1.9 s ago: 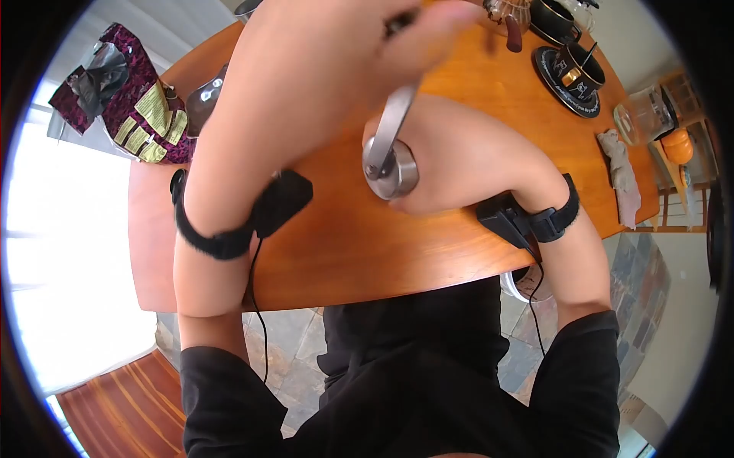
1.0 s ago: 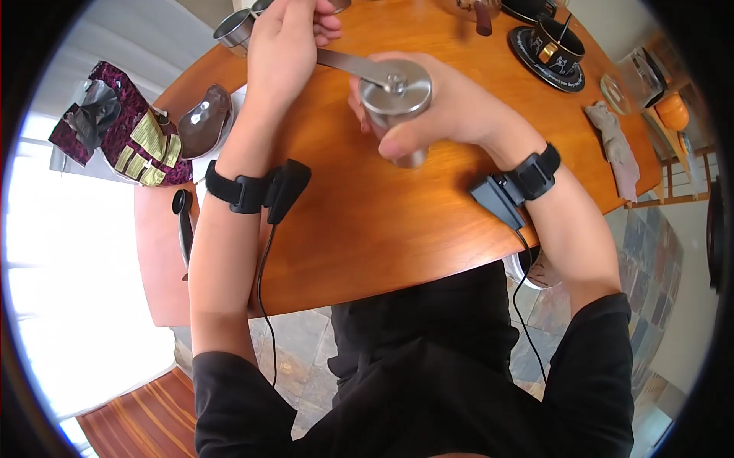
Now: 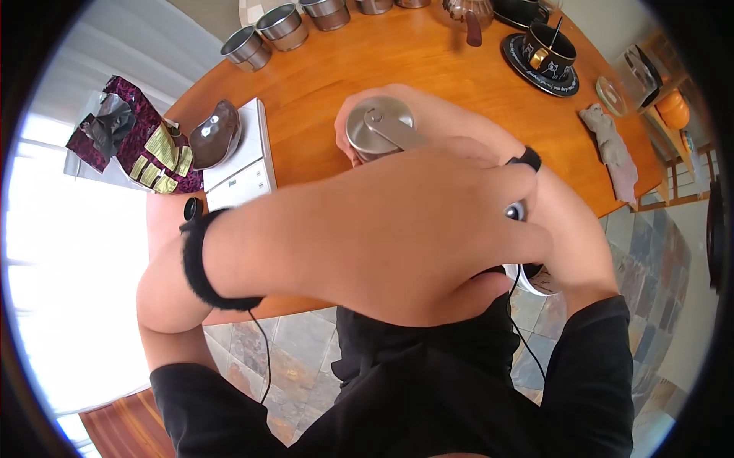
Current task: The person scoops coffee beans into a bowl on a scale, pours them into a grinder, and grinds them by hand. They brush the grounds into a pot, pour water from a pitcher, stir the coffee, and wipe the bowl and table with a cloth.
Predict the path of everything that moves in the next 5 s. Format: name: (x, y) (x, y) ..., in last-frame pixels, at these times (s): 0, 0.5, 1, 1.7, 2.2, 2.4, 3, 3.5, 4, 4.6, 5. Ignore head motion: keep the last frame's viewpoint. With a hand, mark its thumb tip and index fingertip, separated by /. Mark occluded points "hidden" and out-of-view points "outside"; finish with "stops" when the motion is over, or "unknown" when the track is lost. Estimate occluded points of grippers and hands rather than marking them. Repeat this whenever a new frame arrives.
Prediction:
steel coffee grinder body: (381, 147) (386, 147) (397, 148) (384, 134) (390, 155) (390, 153) (394, 145) (397, 139) (406, 139) (398, 137) (395, 145)
round steel grinder lid: (380, 125) (369, 121) (372, 124) (364, 123) (360, 128) (361, 125) (369, 115) (376, 108) (392, 107) (386, 106) (371, 133)
metal crank handle with knob: (413, 140) (355, 140) (352, 87) (412, 144) (285, 147) (297, 99) (331, 128) (376, 170) (315, 122) (324, 84) (341, 93)
left hand: (487, 273)/(519, 254) (310, 211)/(366, 195) (354, 28)/(370, 20) (434, 246)/(447, 211) (256, 151)/(224, 181) (299, 63)/(253, 91) (498, 165)/(463, 143) (374, 247)/(341, 234) (269, 133)/(272, 147) (288, 49)/(304, 50) (344, 16)/(364, 33)
right hand: (370, 181)/(355, 152) (367, 172)/(350, 140) (379, 181)/(364, 145) (361, 170)/(342, 142) (370, 185)/(350, 147) (367, 181)/(353, 146) (380, 179)/(366, 150) (381, 166)/(354, 135) (388, 157)/(378, 128) (382, 164)/(369, 129) (380, 184)/(366, 168)

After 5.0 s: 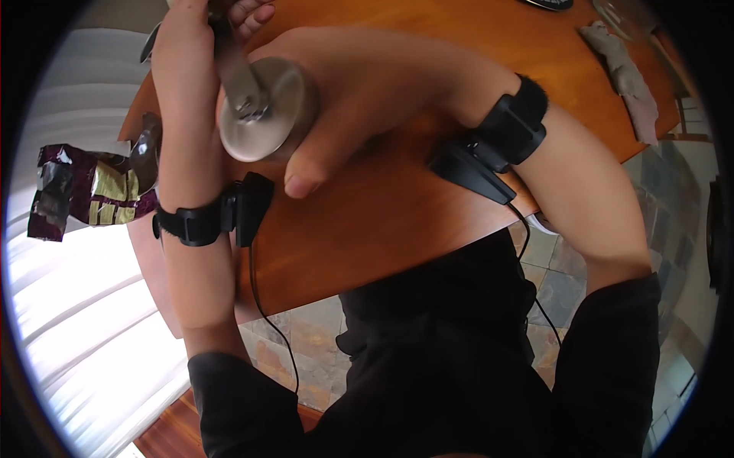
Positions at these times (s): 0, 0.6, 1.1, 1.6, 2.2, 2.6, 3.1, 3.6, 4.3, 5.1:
steel coffee grinder body: (305, 114) (307, 163) (293, 162) (279, 161) (270, 182) (292, 205) (302, 178) (319, 181) (260, 177) (157, 211)
round steel grinder lid: (264, 110) (267, 158) (263, 141) (260, 123) (266, 129) (291, 154) (283, 154) (287, 174) (43, 180) (105, 80)
metal crank handle with knob: (233, 66) (294, 71) (254, 150) (233, 209) (211, 130) (223, 177) (175, 117) (246, 172) (43, 203) (132, 183)
left hand: outside outside (399, 427)/(449, 269) (278, 379)/(240, 327) (144, 119)/(169, 102) (230, 204)/(210, 181) (192, 150)/(218, 124) (284, 229)/(275, 106) (54, 317)/(84, 53) (51, 126)/(140, 33)
right hand: (292, 178)/(274, 158) (303, 204)/(298, 183) (310, 199)/(285, 176) (283, 196)/(254, 167) (306, 211)/(253, 167) (328, 240)/(262, 199) (331, 230)/(257, 176) (342, 232)/(268, 190) (321, 215)/(253, 175) (262, 217)/(198, 118)

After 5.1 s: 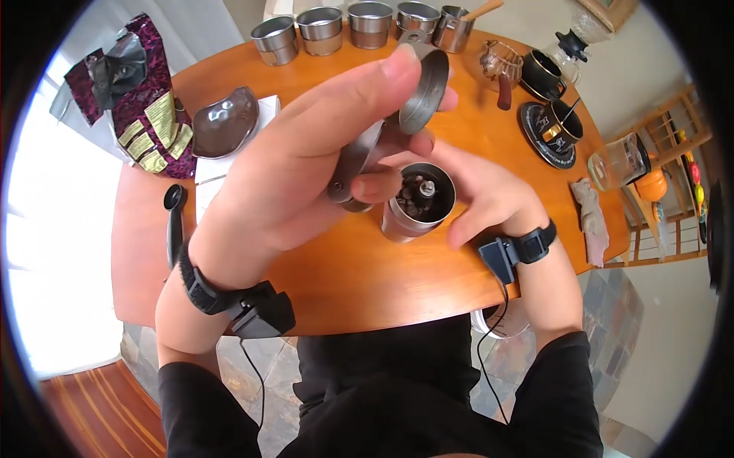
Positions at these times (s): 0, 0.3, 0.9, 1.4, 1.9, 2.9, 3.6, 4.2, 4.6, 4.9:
steel coffee grinder body: (415, 204) (405, 211) (405, 211) (412, 188) (408, 210) (402, 215) (408, 221) (412, 227) (412, 218) (426, 223)
round steel grinder lid: (422, 88) (374, 61) (300, 40) (404, 135) (416, 156) (410, 158) (413, 160) (416, 161) (411, 149) (424, 156)
metal crank handle with knob: (356, 160) (355, 133) (389, 125) (500, 140) (431, 139) (406, 152) (425, 153) (439, 145) (490, 90) (513, 104)
left hand: (383, 52)/(431, 78) (313, 28)/(402, 47) (235, 16)/(335, 18) (365, 94)/(430, 145) (391, 112)/(432, 173) (393, 112)/(429, 177) (399, 114)/(429, 181) (401, 119)/(430, 182) (389, 105)/(430, 165) (423, 180)/(428, 134)
right hand: (439, 243)/(385, 152) (497, 221)/(491, 118) (460, 204)/(450, 153) (598, 76)/(560, 83) (482, 86)/(473, 101) (448, 121)/(457, 126) (481, 97)/(473, 96) (474, 70)/(473, 85) (532, 27)/(514, 48) (521, 78)/(517, 87)

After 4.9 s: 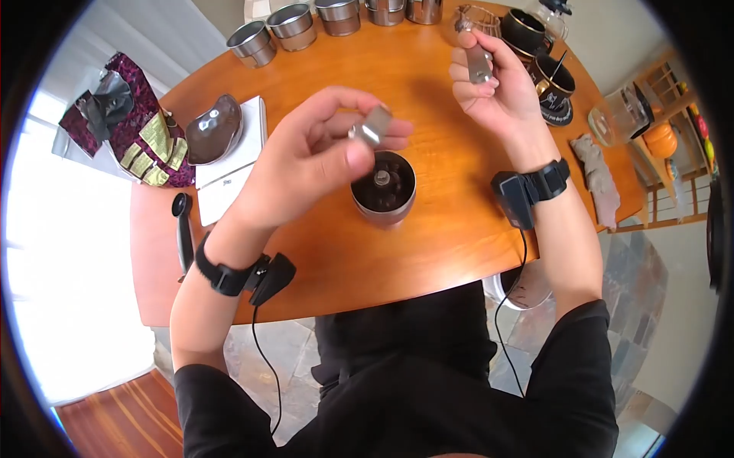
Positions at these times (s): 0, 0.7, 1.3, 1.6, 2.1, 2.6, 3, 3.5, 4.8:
steel coffee grinder body: (384, 192) (408, 201) (401, 197) (393, 192) (391, 194) (387, 200) (388, 199) (391, 204) (391, 224)
round steel grinder lid: (372, 127) (384, 187) (386, 171) (380, 170) (384, 171) (388, 169) (394, 173) (399, 182) (399, 206)
metal crank handle with knob: (478, 61) (445, 87) (427, 103) (425, 118) (422, 119) (405, 112) (380, 116) (394, 129) (355, 163)
left hand: (361, 149)/(382, 106) (414, 208)/(408, 157) (418, 211)/(394, 127) (414, 210)/(391, 144) (417, 212)/(397, 149) (417, 212)/(399, 156) (418, 213)/(400, 151) (418, 225)/(410, 163) (414, 250)/(417, 188)
right hand: (482, 33)/(478, 43) (467, 57)/(462, 70) (480, 39)/(450, 68) (470, 43)/(445, 90) (415, 64)/(451, 83) (339, 28)/(401, 63) (304, 49)/(371, 60) (337, 65)/(397, 64) (273, 143)/(319, 113)

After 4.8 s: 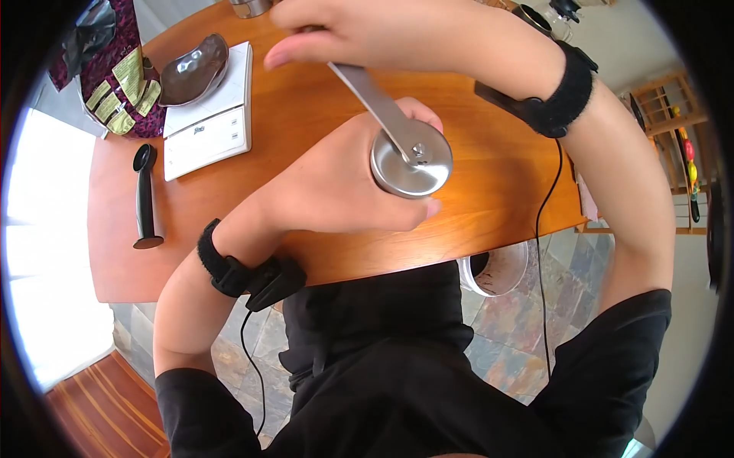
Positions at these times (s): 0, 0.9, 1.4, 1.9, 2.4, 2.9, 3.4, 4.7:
steel coffee grinder body: (404, 177) (387, 155) (380, 153) (374, 151) (368, 155) (362, 159) (359, 158) (349, 204)
round steel grinder lid: (412, 159) (392, 135) (387, 131) (381, 127) (371, 106) (371, 131) (369, 133) (386, 165)
metal crank handle with knob: (374, 101) (468, 161) (453, 126) (439, 99) (424, 91) (408, 84) (348, 177) hidden
left hand: (426, 211)/(434, 143) (419, 185)/(419, 133) (407, 178)/(408, 147) (408, 176)/(405, 130) (407, 159)/(398, 122) (403, 186)/(395, 136) (403, 170)/(397, 121) (401, 192)/(398, 153)
right hand: (282, 62)/(340, 41) (534, 221)/(540, 183) (271, 231)/(260, 217) (491, 85)/(510, 68) (295, 279)/(288, 263) (440, 45)/(456, 39) (354, 310)/(347, 293) (215, 228)/(245, 167)

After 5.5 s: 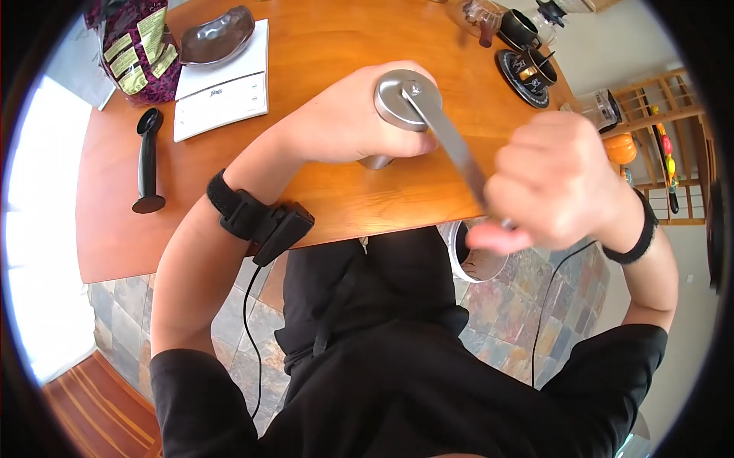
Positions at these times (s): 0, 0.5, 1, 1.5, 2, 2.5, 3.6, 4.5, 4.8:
steel coffee grinder body: (390, 128) (389, 131) (386, 131) (387, 135) (413, 145) (403, 125) hidden (396, 130) (390, 131)
round steel grinder lid: (407, 98) (407, 102) (406, 97) (405, 101) (435, 136) (426, 105) (380, 83) (403, 104) (393, 104)
metal crank handle with knob: (453, 145) (365, 73) (460, 139) (365, 88) (467, 90) (434, 139) hidden (454, 89) (465, 132)
left hand: (427, 152)/(428, 116) (424, 150)/(414, 121) (430, 150)/(426, 109) (431, 144)/(415, 123) (433, 187)/(447, 139) (439, 155)/(446, 111) (416, 139)/(417, 94) (423, 157)/(427, 110) (417, 153)/(426, 107)
right hand: (477, 228)/(537, 199) (259, 47)/(318, 30) (490, 217)/(544, 191) (240, 79)/(283, 49) (476, 46)/(505, 54) (417, 265)/(469, 226) (357, 252)/(408, 197) (499, 88)/(519, 82) (510, 194)/(541, 156)

